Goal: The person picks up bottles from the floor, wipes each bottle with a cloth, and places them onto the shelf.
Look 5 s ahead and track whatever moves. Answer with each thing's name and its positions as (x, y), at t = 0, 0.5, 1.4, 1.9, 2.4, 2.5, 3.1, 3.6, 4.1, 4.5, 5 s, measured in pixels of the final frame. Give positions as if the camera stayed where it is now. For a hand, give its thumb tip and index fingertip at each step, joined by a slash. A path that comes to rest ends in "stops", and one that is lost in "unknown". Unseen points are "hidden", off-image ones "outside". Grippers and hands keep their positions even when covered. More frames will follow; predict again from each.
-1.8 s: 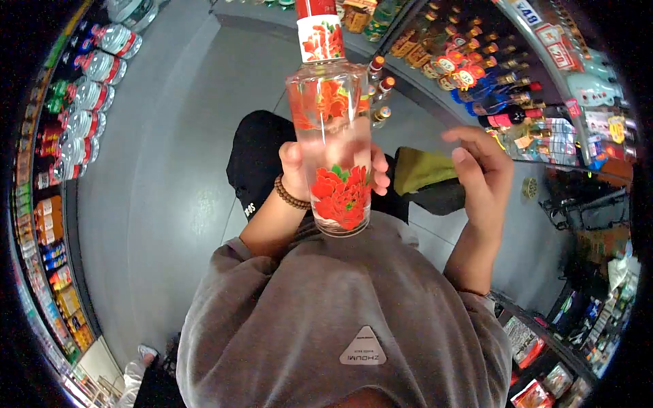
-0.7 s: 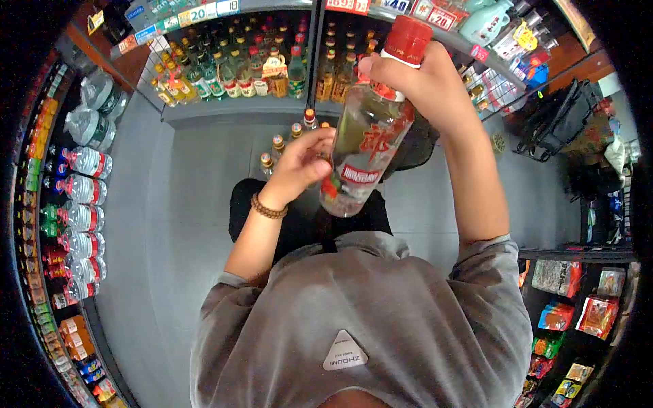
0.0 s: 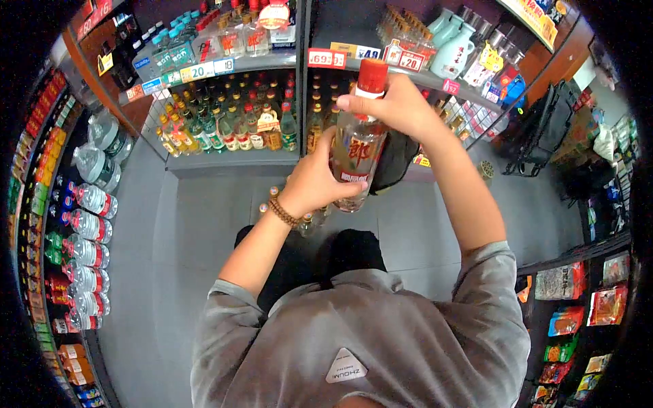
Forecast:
clear liquor bottle with red cap and flower print: (359, 141) (345, 44) outside (372, 8) (371, 6) (372, 6) (369, 7) (370, 8) hidden hidden hidden
green and dark gray cloth: (396, 158) (405, 159) (422, 124) (414, 142) (422, 149) (419, 154) (419, 163) (419, 174) (390, 183) (369, 213) (357, 221)
left hand: (363, 185)/(336, 126) (359, 80)/(326, 34) (378, 21)/outside (385, 25)/(370, 4) (383, 21)/(367, 5) (384, 20)/(370, 3) (373, 21)/(358, 7) (373, 22)/(357, 9) (377, 190)/(367, 173) (369, 227)/(364, 222) (340, 199)/(336, 198)
right hand: (340, 104)/(355, 99) (377, 90)/(375, 67) (393, 72)/(392, 50) (405, 130)/(396, 108) (420, 145)/(412, 127) (420, 150)/(413, 132) (418, 158)/(411, 144) (421, 166)/(413, 152) (402, 174)/(391, 154) (365, 200)/(359, 184) (367, 201)/(367, 192)

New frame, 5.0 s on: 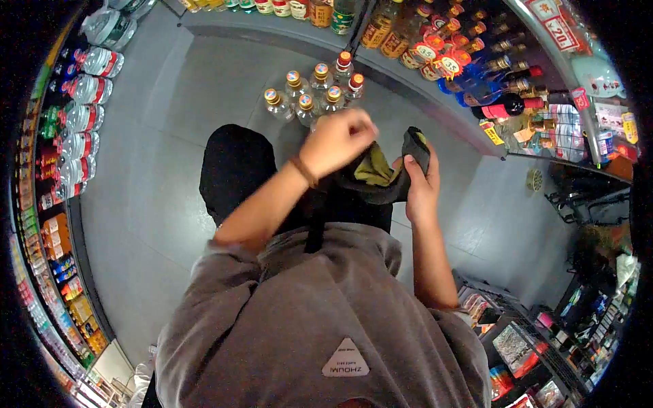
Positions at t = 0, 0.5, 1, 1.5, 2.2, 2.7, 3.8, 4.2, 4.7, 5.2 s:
clear liquor bottle with red cap and flower print: (353, 89) (357, 94) (384, 101) (462, 131) (442, 200) (435, 177) (375, 147) (328, 139) (312, 149) (313, 150)
green and dark gray cloth: (383, 171) (413, 169) (435, 145) (436, 172) (430, 248) (464, 214) (380, 226) (366, 253) (391, 248) (388, 249)
left hand: (374, 134)/(369, 129) (363, 88)/(356, 76) (389, 94)/(382, 82) (478, 139)/(464, 122) (395, 237)/(431, 202) (404, 227)/(386, 159) (362, 199)/(325, 143) (326, 190)/(325, 141) (282, 227)/(340, 164) (283, 216)/(342, 169)
right hand: (409, 155)/(415, 141) (424, 157)/(432, 144) (441, 136)/(451, 119) (418, 141)/(453, 121) (439, 242)/(461, 154) (400, 205)/(455, 165) (371, 202)/(405, 170) (409, 230)/(407, 211) (425, 243)/(420, 237) (426, 230)/(433, 203)

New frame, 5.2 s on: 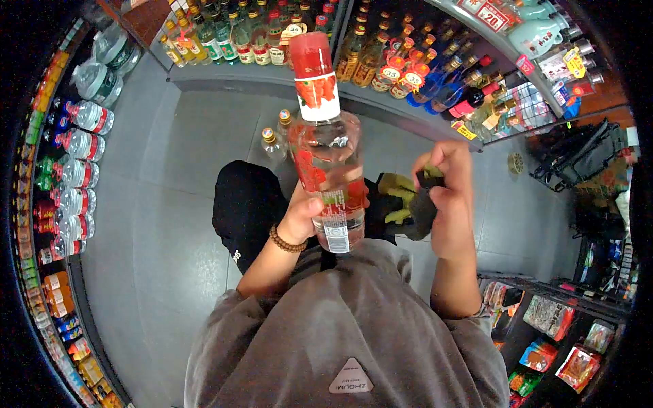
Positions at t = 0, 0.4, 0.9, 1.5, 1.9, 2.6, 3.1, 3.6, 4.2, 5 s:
clear liquor bottle with red cap and flower print: (326, 153) (353, 162) (353, 168) (309, 171) (324, 156) (381, 112) (422, 157) (425, 182) (442, 11) outside
green and dark gray cloth: (408, 204) (392, 178) (413, 177) (405, 200) (412, 208) (426, 217) (448, 218) (459, 243) (484, 182) (478, 167)
left hand: (317, 199)/(352, 165) (350, 206)/(364, 168) (330, 218)/(370, 187) (260, 213)/(358, 216) (295, 213)/(362, 181) (392, 184)/(355, 114) (389, 193)/(362, 143) (404, 229)/(396, 155) (463, 67)/outside outside
right hand: (432, 176)/(429, 158) (379, 181)/(384, 170) (434, 140)/(434, 132) (432, 151)/(435, 167) (434, 158)/(428, 141) (428, 171)/(441, 141) (449, 132)/(460, 127) (443, 191)/(448, 135) (502, 130)/(503, 110) (481, 141)/(480, 135)

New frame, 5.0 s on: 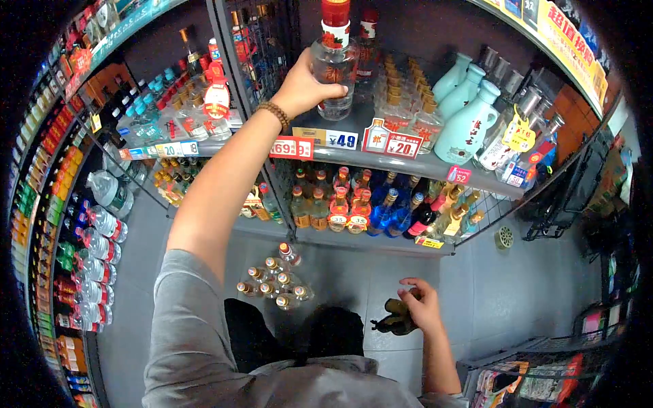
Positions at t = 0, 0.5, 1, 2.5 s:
clear liquor bottle with red cap and flower print: (334, 61) (353, 74) (358, 71) (355, 97)
left hand: (346, 89)/(330, 50) (364, 91)/(344, 64) (365, 85)/(354, 69) (342, 97)/(327, 67)

